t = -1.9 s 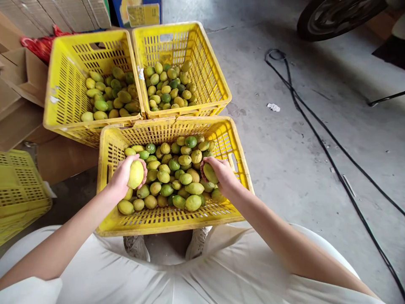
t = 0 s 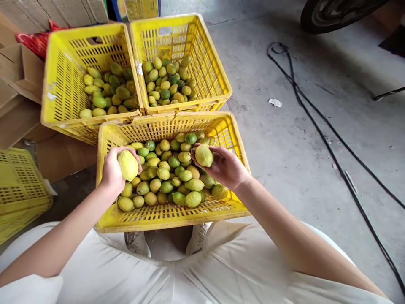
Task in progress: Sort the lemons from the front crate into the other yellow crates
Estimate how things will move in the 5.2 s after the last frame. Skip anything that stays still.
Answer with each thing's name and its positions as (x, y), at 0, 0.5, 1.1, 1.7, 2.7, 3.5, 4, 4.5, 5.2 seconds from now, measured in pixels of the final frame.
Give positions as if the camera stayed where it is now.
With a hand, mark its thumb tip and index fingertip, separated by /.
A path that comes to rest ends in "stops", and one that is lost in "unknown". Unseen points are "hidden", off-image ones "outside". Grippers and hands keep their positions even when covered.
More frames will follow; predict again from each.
smooth yellow lemon: (128, 165) (130, 166) (133, 170) (144, 165) (146, 165) (155, 172) (157, 166) (152, 170) (155, 168)
yellow-green lemon: (204, 155) (199, 160) (202, 159) (195, 160) (190, 171) (192, 163) (189, 162) (189, 167) (192, 164)
left hand: (126, 150)/(133, 153) (124, 148)/(137, 147) (129, 149)/(141, 155) (138, 156)/(144, 151) (143, 153)/(145, 151) (156, 160)/(162, 158) (154, 159)/(158, 153) (152, 160)/(158, 156) (152, 162)/(156, 155)
right hand: (207, 146)/(199, 145) (202, 155)/(194, 148) (204, 154)/(197, 146) (202, 153)/(195, 146) (188, 165)/(184, 160) (192, 155)/(188, 156) (195, 157)/(188, 149) (185, 161)/(186, 153) (182, 165)/(190, 155)

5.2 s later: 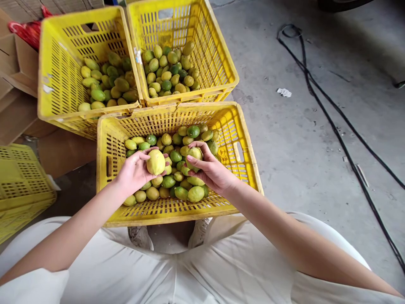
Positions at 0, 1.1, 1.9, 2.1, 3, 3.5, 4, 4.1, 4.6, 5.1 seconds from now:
smooth yellow lemon: (156, 162) (154, 159) (154, 155) (160, 156) (167, 164) (162, 158) (162, 161) (166, 162) (161, 157) (158, 160)
left hand: (152, 156)/(156, 149) (165, 154)/(159, 149) (170, 167)/(157, 145) (171, 169)/(159, 143) (177, 184)/(174, 150) (176, 174)/(166, 148) (173, 180)/(168, 146) (175, 182)/(171, 148) (174, 172)/(164, 146) (171, 173)/(163, 147)
right hand: (184, 159)/(193, 148) (185, 160)/(189, 140) (185, 162)/(185, 142) (186, 161)/(189, 144) (188, 166)/(179, 150) (181, 170)/(183, 148) (179, 173)/(178, 148) (178, 170)/(180, 151) (182, 169)/(185, 141) (177, 174)/(183, 143)

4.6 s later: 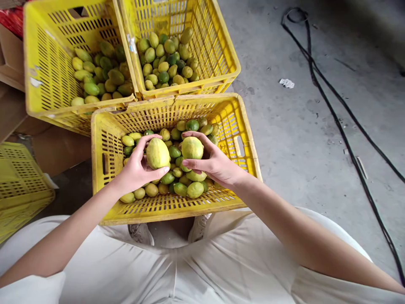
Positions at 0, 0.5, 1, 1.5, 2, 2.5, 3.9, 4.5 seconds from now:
yellow-green lemon: (192, 149) (186, 154) (186, 154) (186, 151) (185, 153) (190, 150) (185, 155) (186, 153)
left hand: (171, 169)/(161, 142) (169, 170)/(161, 143) (173, 172)/(164, 142) (172, 172)/(165, 142) (173, 173)/(164, 144) (169, 167)/(161, 137) (172, 173)/(166, 141) (172, 170)/(170, 138)
right hand: (180, 166)/(183, 136) (175, 171)/(181, 138) (178, 171)/(181, 139) (176, 170)/(184, 139) (176, 173)/(180, 141) (179, 167)/(182, 139) (176, 174)/(178, 138) (175, 173)/(183, 139)

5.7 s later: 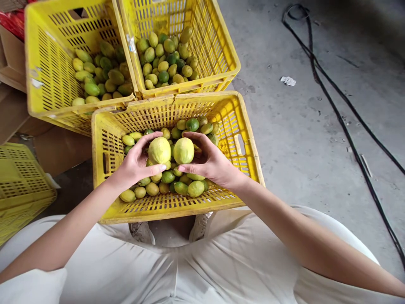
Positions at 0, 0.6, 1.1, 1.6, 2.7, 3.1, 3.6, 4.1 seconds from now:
smooth yellow lemon: (159, 150) (160, 148) (161, 152) (161, 151) (158, 151) (149, 159) (92, 98) hidden
yellow-green lemon: (184, 151) (188, 150) (189, 147) (186, 150) (186, 149) (185, 146) (185, 149) (184, 136)
left hand: (168, 168)/(164, 136) (168, 169)/(161, 133) (169, 170)/(165, 135) (170, 171)/(164, 135) (167, 161)/(161, 136) (155, 153)/(152, 153) (64, 92)/(91, 100) (106, 122)/(113, 118)
right hand: (178, 172)/(183, 137) (180, 172)/(188, 140) (178, 164)/(182, 134) (178, 167)/(184, 138) (178, 160)/(180, 138) (183, 141)/(191, 136) (184, 145)/(188, 145) (189, 125)/(184, 131)

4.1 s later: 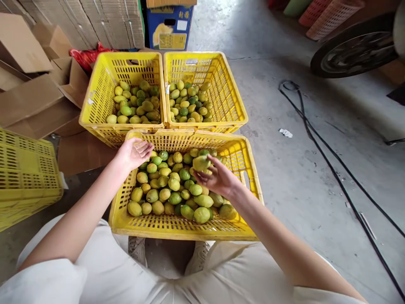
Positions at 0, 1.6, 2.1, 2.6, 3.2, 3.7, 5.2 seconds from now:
half green, half yellow lemon: hidden (159, 168) (169, 184) (171, 180) (176, 178) (177, 179) (155, 174)
large bumpy yellow-green lemon: (228, 211) (236, 209) (244, 196) (207, 191) (217, 190) (216, 188) (216, 182)
left hand: (142, 140)/(147, 137) (164, 175)/(161, 166) (177, 177)/(175, 178) (170, 175)/(171, 169) (184, 182)/(176, 168) (181, 179)/(178, 168) (157, 162)/(159, 166)
right hand: (207, 155)/(202, 159) (233, 218)/(222, 205) (223, 186)/(209, 179) (211, 186)/(194, 174) (210, 171)/(203, 176) (210, 176)/(204, 174) (212, 174)/(214, 172)

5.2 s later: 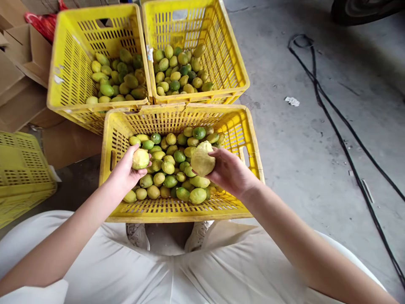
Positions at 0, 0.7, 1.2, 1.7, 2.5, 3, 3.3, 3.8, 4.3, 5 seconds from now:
half green, half yellow lemon: (140, 159) (148, 161) (148, 158) (158, 158) (153, 156) (153, 157) (153, 159) (153, 164) (157, 159) (160, 160)
large bumpy yellow-green lemon: (203, 159) (209, 154) (209, 157) (204, 161) (206, 161) (202, 157) (201, 169) (200, 167) (201, 164) (195, 165)
left hand: (141, 144)/(144, 149) (154, 148)/(149, 152) (155, 146)/(154, 147) (161, 150)/(162, 146) (161, 150)/(156, 143) (154, 145)/(156, 144) (158, 144)/(162, 147) (159, 154)/(157, 150) (150, 149)/(156, 142) (155, 148)/(163, 144)
right hand: (204, 152)/(206, 149) (209, 147)/(208, 144) (205, 148)/(205, 146) (199, 156)/(195, 149) (204, 154)/(197, 146) (206, 152)/(198, 138) (199, 161)/(195, 150) (200, 157)/(192, 144) (206, 158)/(203, 143) (204, 163)/(200, 147)

